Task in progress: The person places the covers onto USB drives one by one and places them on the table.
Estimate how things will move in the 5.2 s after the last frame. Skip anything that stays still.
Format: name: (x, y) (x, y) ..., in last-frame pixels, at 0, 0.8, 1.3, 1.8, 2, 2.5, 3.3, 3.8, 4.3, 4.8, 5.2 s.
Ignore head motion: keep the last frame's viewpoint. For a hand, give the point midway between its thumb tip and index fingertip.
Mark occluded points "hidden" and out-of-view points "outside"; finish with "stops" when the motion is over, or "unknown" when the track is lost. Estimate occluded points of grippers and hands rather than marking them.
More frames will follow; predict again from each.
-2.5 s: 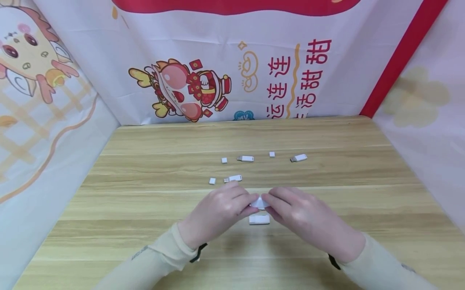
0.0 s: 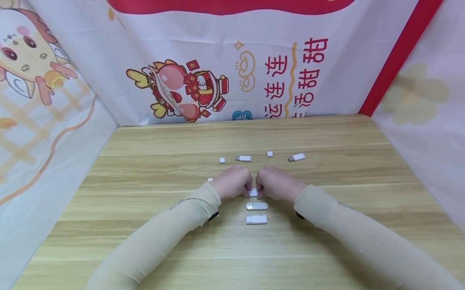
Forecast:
white USB drive: (296, 157) (296, 157) (296, 157) (296, 157) (296, 157) (294, 156) (295, 157) (298, 158) (293, 181) (282, 205) (275, 217)
small white USB cap: (270, 153) (270, 153) (270, 153) (270, 153) (270, 153) (270, 153) (272, 154) (268, 156) (255, 180) (246, 207) (248, 213)
left hand: (247, 194) (244, 192) (246, 193) (246, 195) (247, 194) (264, 156) (268, 155) (265, 158) (253, 183) (243, 206) (245, 211)
right hand: (256, 196) (256, 193) (256, 193) (255, 194) (255, 191) (288, 158) (292, 159) (296, 162) (291, 184) (282, 207) (275, 216)

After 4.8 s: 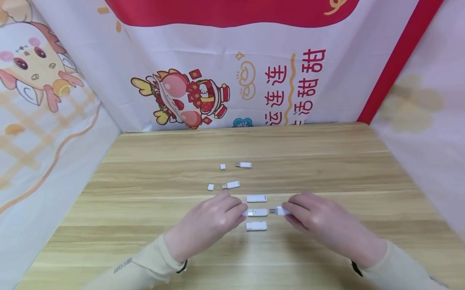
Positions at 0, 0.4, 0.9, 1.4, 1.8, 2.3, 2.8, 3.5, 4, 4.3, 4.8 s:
white USB drive: (280, 211) (273, 222) (266, 224) (261, 225) (257, 224) (254, 222) (253, 220) (254, 217) (256, 205) (259, 188) (261, 178)
small white USB cap: (245, 213) (247, 218) (249, 224) (246, 226) (246, 226) (246, 224) (247, 222) (248, 219) (249, 206) (252, 190) (253, 178)
left hand: (242, 211) (244, 216) (245, 221) (243, 223) (242, 224) (242, 221) (241, 217) (243, 217) (246, 207) (250, 191) (251, 180)
right hand: (281, 213) (274, 221) (267, 224) (261, 225) (258, 224) (256, 221) (255, 220) (257, 215) (256, 204) (259, 192) (258, 182)

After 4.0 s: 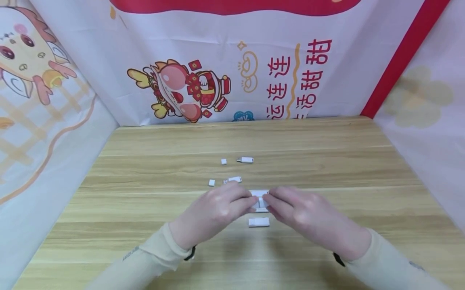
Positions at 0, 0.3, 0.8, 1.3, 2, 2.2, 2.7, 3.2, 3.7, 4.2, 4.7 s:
white USB drive: (263, 203) (265, 185) (265, 174) (262, 178) (259, 184) stops
small white USB cap: (256, 204) (258, 187) (257, 174) (256, 178) (254, 184) stops
left hand: (252, 205) (255, 188) (255, 176) (254, 179) (250, 185) stops
right hand: (263, 202) (265, 188) (262, 177) (260, 179) (255, 185) stops

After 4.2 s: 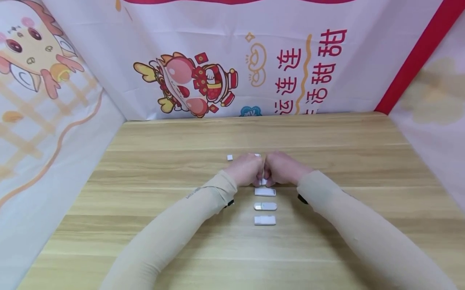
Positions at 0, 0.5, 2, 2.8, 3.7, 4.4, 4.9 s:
white USB drive: (256, 155) (256, 155) (250, 156) (270, 163) (290, 203) (286, 219) (280, 225)
small white USB cap: (230, 157) (230, 157) (230, 157) (233, 161) (246, 207) (253, 220) (258, 222)
left hand: (255, 183) (255, 183) (228, 159) (232, 164) (246, 207) (254, 220) (256, 222)
right hand: (263, 182) (263, 183) (249, 159) (267, 167) (284, 203) (281, 217) (276, 222)

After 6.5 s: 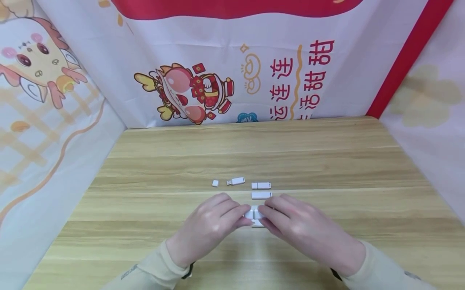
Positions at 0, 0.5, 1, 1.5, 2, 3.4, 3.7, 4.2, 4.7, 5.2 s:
white USB drive: (259, 214) (259, 212) (261, 198) (262, 174) (265, 167) (259, 175) stops
small white USB cap: (251, 214) (251, 213) (253, 198) (254, 174) (258, 166) (256, 175) stops
left hand: (249, 214) (250, 212) (252, 200) (253, 177) (257, 170) (249, 178) stops
right hand: (258, 215) (258, 213) (258, 200) (259, 179) (261, 169) (257, 175) stops

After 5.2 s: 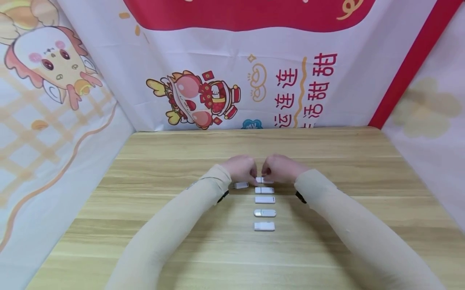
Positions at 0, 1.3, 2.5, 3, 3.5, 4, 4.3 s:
white USB drive: (241, 185) (236, 186) (249, 188) (266, 202) (273, 206) stops
small white USB cap: hidden (220, 187) (229, 184) (248, 198) (257, 207) (259, 208) (261, 209)
left hand: (253, 182) (217, 189) (228, 186) (246, 197) (254, 204) (257, 206) (258, 207)
right hand: (260, 178) (234, 187) (246, 192) (261, 203) (270, 209) stops

